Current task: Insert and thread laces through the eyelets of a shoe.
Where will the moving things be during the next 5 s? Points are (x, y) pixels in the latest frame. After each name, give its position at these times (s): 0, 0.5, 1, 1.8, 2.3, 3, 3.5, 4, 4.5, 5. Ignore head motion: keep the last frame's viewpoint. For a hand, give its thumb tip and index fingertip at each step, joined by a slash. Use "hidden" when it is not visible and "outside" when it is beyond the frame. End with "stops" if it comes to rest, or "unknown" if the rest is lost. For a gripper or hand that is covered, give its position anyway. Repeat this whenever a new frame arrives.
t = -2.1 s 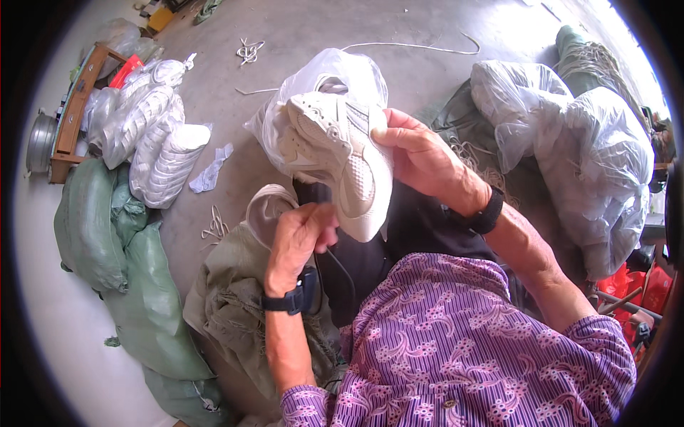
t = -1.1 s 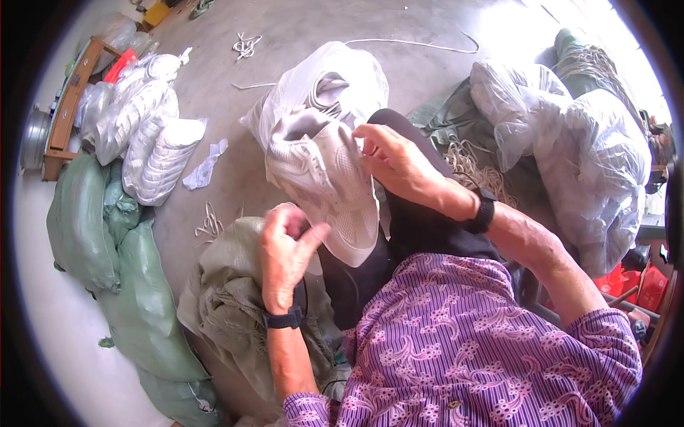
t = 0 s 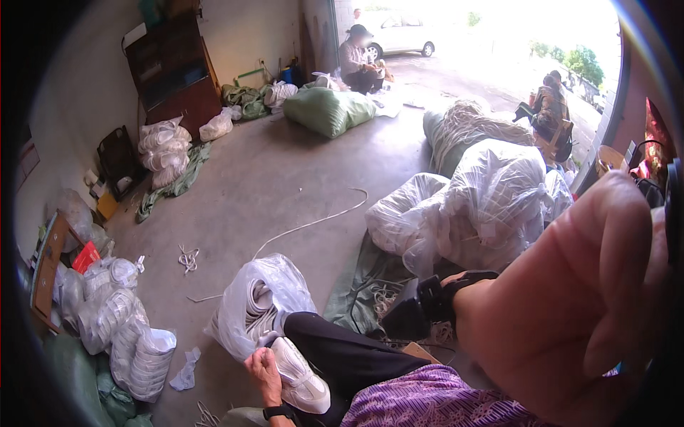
white shoe upper: (299, 377) (293, 378) (293, 380) (290, 379) (289, 374) (286, 369) (286, 367) (293, 369) (289, 375) (299, 377)
left hand: (271, 352)/(265, 351) (270, 357)/(264, 354) (265, 361)/(259, 354) (263, 361)/(256, 353) (276, 369)/(255, 358) (285, 386)/(267, 382) (289, 394)/(269, 384) (298, 395)/(278, 381) (303, 399)/(273, 383) (289, 352)/(274, 334)
right hand: (580, 394)/(652, 260) (591, 229)/(586, 167) (274, 326)/(260, 308) (300, 365)/(291, 358) (314, 378)/(298, 371) (328, 396)/(296, 379) (326, 399)/(302, 376) (338, 393)/(308, 377) (325, 373)/(307, 365) (304, 336)/(277, 327)

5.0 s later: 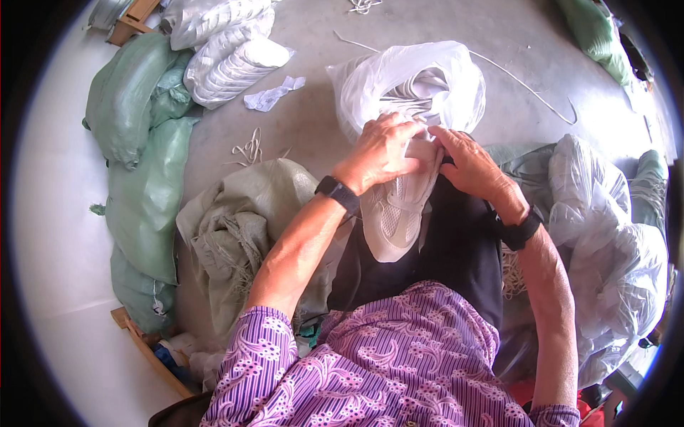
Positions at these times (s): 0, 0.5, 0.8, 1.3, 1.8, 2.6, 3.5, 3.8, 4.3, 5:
white shoe upper: (398, 197) (394, 206) (397, 201) (398, 201) (394, 203) (397, 216) (399, 224) (398, 203) (394, 201) (373, 198)
left hand: (417, 165)/(422, 132) (410, 156)/(414, 131) (394, 140)/(398, 126) (412, 157)/(409, 131) (408, 155)/(406, 138) (418, 154)/(413, 148) (422, 164)/(419, 149) (398, 136)/(400, 130) (396, 139)/(395, 136) (368, 153)/(365, 132)
right hand: (446, 165)/(433, 130) (434, 162)/(420, 137) (433, 159)/(425, 143) (442, 159)/(435, 139) (444, 166)/(432, 156) (454, 181)/(444, 178) (452, 181)/(439, 175) (434, 159)/(430, 143) (437, 163)/(427, 146) (519, 240)/(518, 239)

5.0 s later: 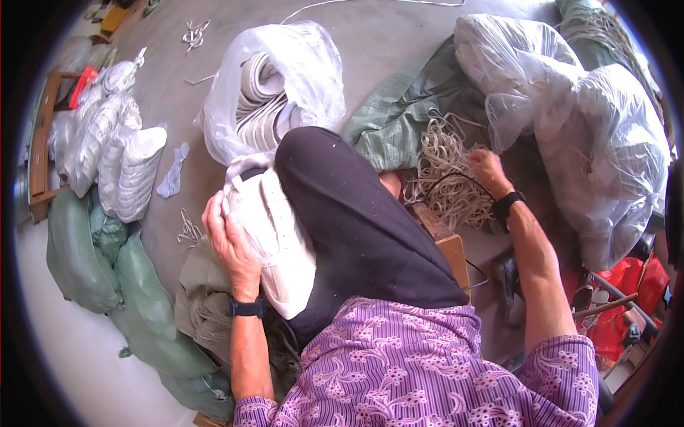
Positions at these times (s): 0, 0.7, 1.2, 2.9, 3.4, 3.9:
white shoe upper: (270, 240) (264, 233) (263, 213) (264, 234) stops
flat white shoelace: hidden (454, 172) (409, 147) (406, 264) (359, 296) (282, 324)
left hand: (228, 216)/(219, 194) (229, 203)/(222, 186) (242, 204)/(230, 188) unknown
right hand: (468, 158)/(467, 156) (456, 177)/(453, 172) (408, 157)/(404, 151) (615, 214)/(618, 205) (435, 221)/(426, 174) (288, 306)/(290, 296)

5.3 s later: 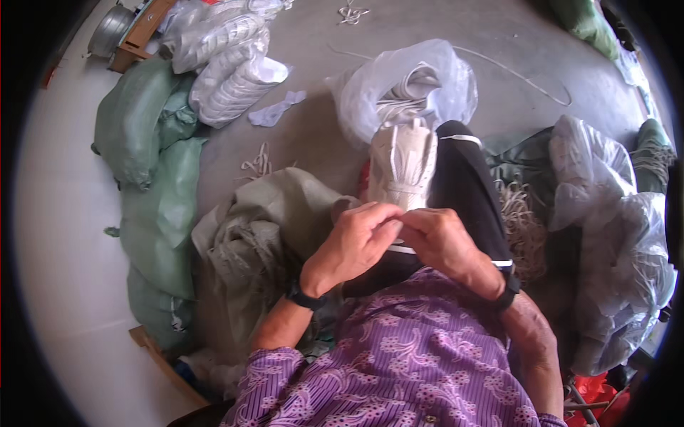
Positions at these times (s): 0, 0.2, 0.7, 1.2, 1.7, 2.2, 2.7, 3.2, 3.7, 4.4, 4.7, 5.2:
white shoe upper: (402, 171) (402, 171) (402, 171) (395, 178) (396, 179) (395, 179) (400, 171) (376, 169) (379, 166) (390, 168) (375, 185) (396, 173)
flat white shoelace: (402, 249) (399, 250) (411, 254) (418, 255) (418, 254) (420, 250) (419, 245) (395, 248) (396, 238) (398, 185) (421, 182) (425, 176)
left hand: (394, 224)/(400, 214) (395, 221)/(398, 213) (388, 186)/(385, 183) (387, 184)/(382, 184) (390, 185)/(387, 183) (390, 180)/(385, 181) (401, 179)/(398, 177) (362, 182)/(363, 175) (371, 172)/(369, 170) (427, 246)/(423, 232) (411, 256)/(408, 245) (434, 250)/(432, 249)
right hand: (400, 230)/(402, 229) (404, 228)/(404, 226) (446, 209)/(444, 209) (442, 211)/(439, 211) (440, 213)/(438, 213) (437, 199)/(436, 196) (426, 186)/(427, 183) (388, 184)/(389, 183) (388, 177)/(393, 178) (426, 184)/(428, 181) (496, 171)/(496, 170) (559, 164)/(553, 154)

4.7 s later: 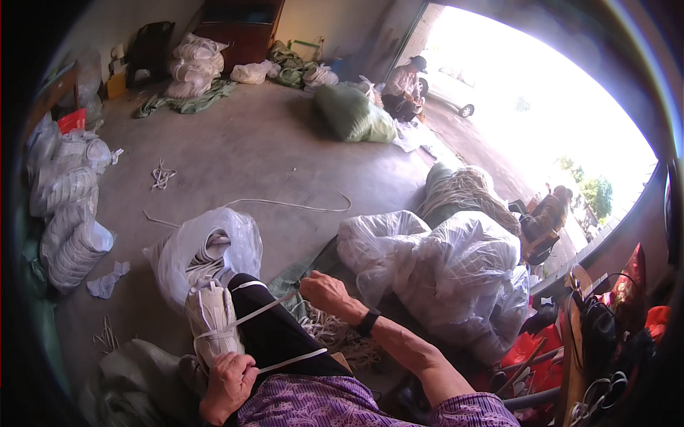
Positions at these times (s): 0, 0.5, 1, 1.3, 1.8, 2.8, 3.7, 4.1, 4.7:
white shoe upper: (215, 329) (229, 317) (228, 319) (228, 319) (228, 319) (229, 322) stops
flat white shoelace: (246, 318) (248, 313) (228, 318) (220, 327) (217, 328) (224, 324) stops
left hand: (259, 373)/(253, 365) (276, 364)/(274, 364) (95, 329)/(99, 340) unknown
right hand: (304, 291)/(305, 290) (349, 265)/(343, 260) (494, 263)/(492, 260) (514, 269)/(514, 263) (479, 283)/(476, 274) (252, 318)/(254, 316) (246, 320)/(247, 312) stops

